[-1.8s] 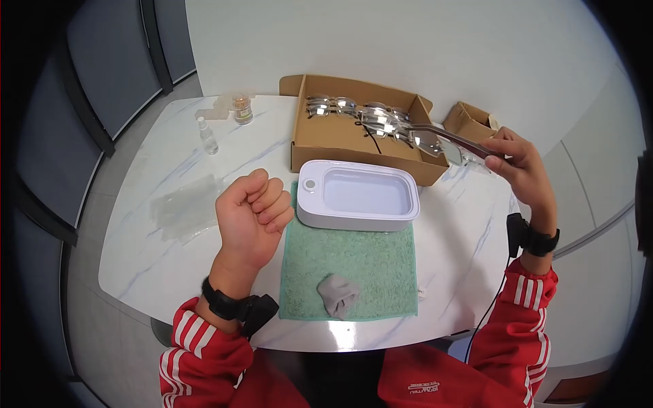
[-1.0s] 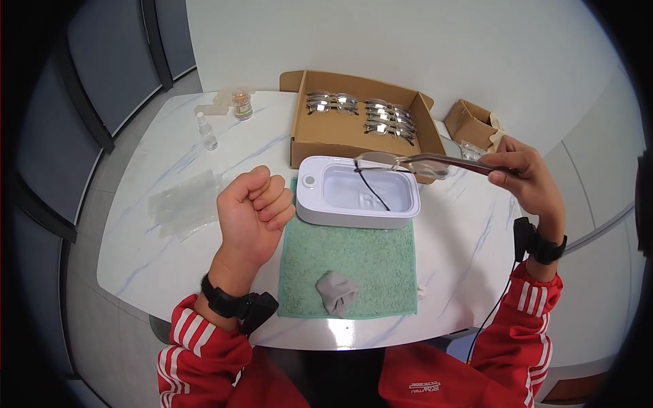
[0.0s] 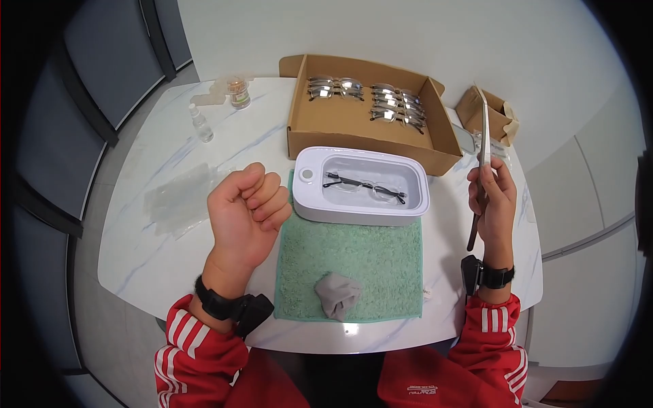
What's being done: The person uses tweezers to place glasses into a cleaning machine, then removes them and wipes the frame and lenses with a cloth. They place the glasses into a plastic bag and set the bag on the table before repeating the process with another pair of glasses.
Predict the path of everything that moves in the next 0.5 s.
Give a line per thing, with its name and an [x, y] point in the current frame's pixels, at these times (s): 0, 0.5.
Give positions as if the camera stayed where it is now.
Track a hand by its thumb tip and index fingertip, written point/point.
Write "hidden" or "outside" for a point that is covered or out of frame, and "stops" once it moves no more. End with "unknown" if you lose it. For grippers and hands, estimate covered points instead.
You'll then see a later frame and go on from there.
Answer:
long metal tweezers: [485, 165] [447, 184]
right hand: [485, 166]/[480, 161] [455, 177]/[443, 181]

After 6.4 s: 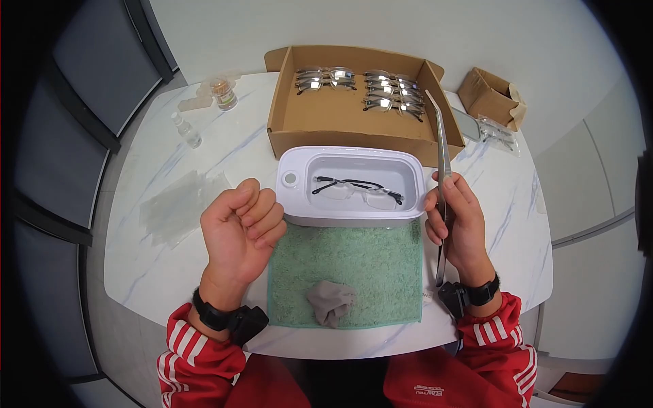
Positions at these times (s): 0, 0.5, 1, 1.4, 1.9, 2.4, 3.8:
long metal tweezers: [445, 180] [445, 180] [445, 179] [445, 180] [526, 119] [476, 187] [459, 196]

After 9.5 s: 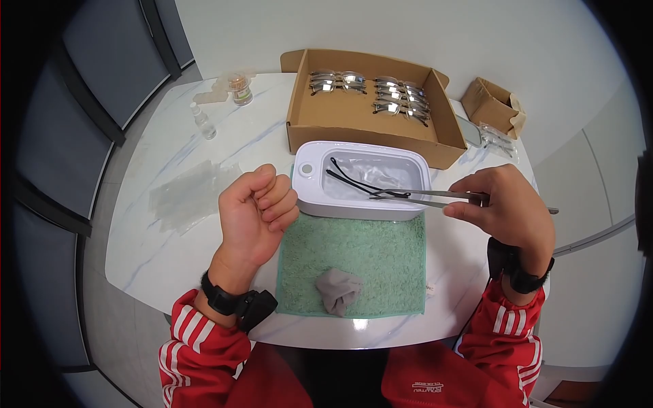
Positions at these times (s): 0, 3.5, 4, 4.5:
long metal tweezers: [459, 200] [462, 181] [462, 199] [461, 191]
right hand: [453, 213]/[460, 194] [453, 197]/[461, 179] [454, 213]/[461, 193] [455, 204]/[462, 183]

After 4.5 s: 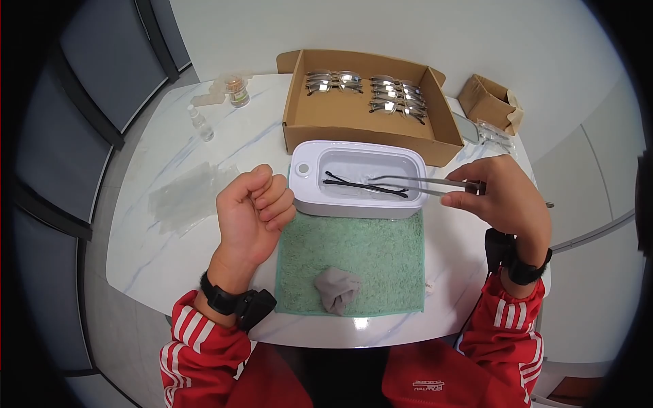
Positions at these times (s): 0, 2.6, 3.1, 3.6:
right hand: [451, 200]/[459, 179] [447, 187]/[457, 170] [450, 188]/[460, 171] [451, 194]/[459, 174]

